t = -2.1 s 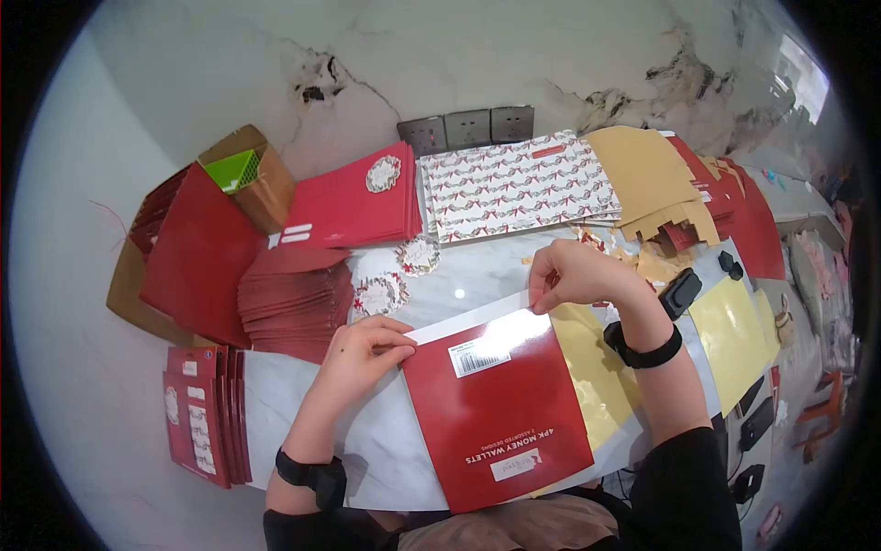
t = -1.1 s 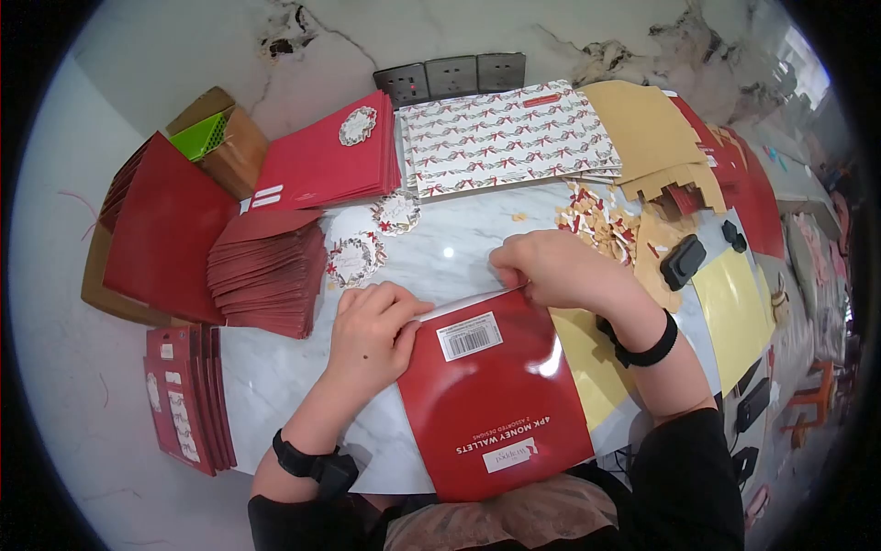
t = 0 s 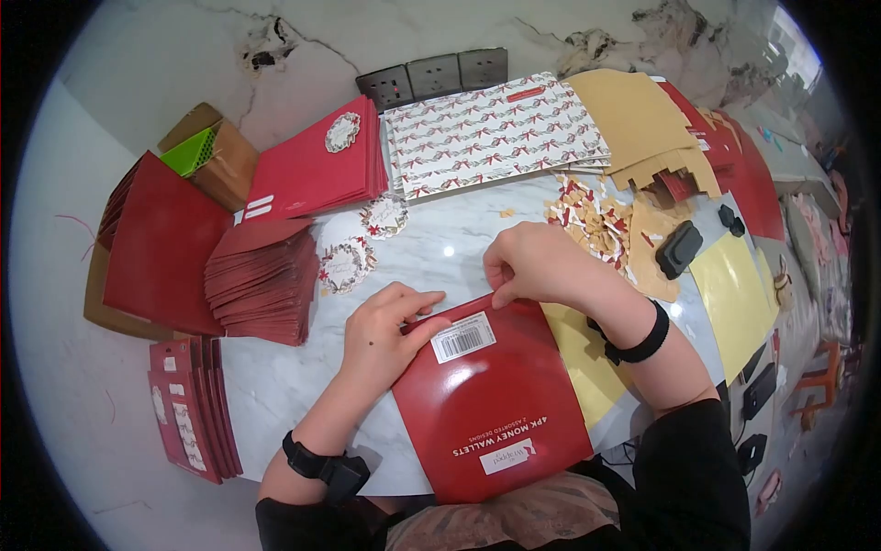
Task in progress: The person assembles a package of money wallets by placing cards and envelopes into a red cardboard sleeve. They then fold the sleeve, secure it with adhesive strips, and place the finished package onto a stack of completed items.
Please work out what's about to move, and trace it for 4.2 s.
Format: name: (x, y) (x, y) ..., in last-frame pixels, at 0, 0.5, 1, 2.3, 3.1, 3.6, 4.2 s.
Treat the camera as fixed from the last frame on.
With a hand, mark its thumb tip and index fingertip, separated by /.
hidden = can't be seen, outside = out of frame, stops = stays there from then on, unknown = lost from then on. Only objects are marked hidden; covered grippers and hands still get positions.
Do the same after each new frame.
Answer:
red cardboard money wallet sleeve: (490, 394) (486, 393) (480, 368) (487, 353) (404, 361) (406, 363) (401, 377)
left hand: (445, 321)/(436, 311) (429, 320)/(429, 306) (366, 315)/(378, 305) (426, 287)/(410, 274) (454, 299)/(417, 275) (488, 358)/(440, 313) (469, 316)/(427, 293)
right hand: (504, 310)/(510, 289) (503, 295)/(503, 285) (524, 258)/(518, 249) (504, 248)/(501, 243) (493, 313)/(457, 286) (495, 319)/(469, 296) (476, 291)/(461, 273)

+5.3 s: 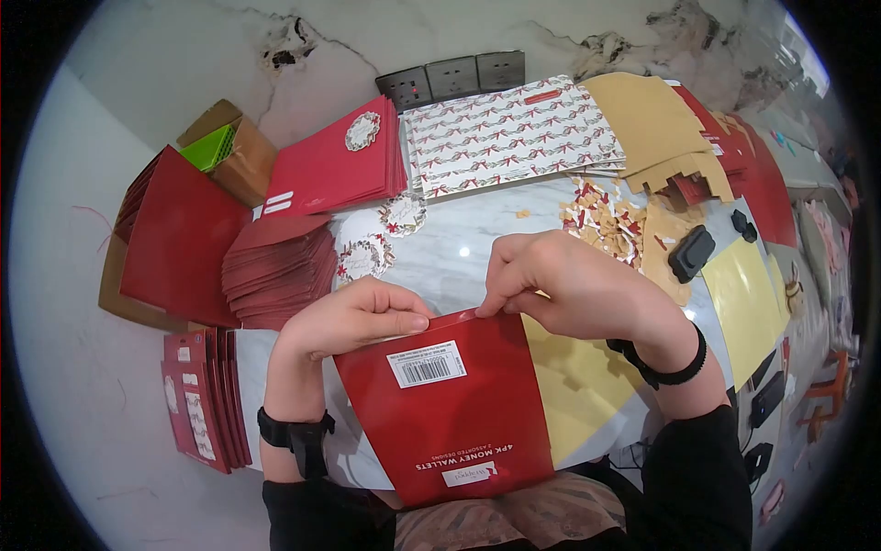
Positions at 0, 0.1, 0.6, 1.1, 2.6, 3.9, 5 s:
red cardboard money wallet sleeve: (449, 406) (447, 409) (457, 409) (459, 403) (518, 392) (520, 395) (525, 338)
left hand: (425, 320)/(437, 331) (423, 324)/(438, 329) (431, 333)/(438, 324) (411, 319)/(430, 329) (429, 357)/(440, 343) (420, 366)/(429, 360) (429, 299)/(405, 263)
right hand: (519, 309)/(495, 311) (520, 311)/(492, 315) (536, 306)/(515, 313) (522, 312)/(517, 307) (493, 338)/(492, 329) (494, 357)/(484, 344) (514, 256)/(516, 242)

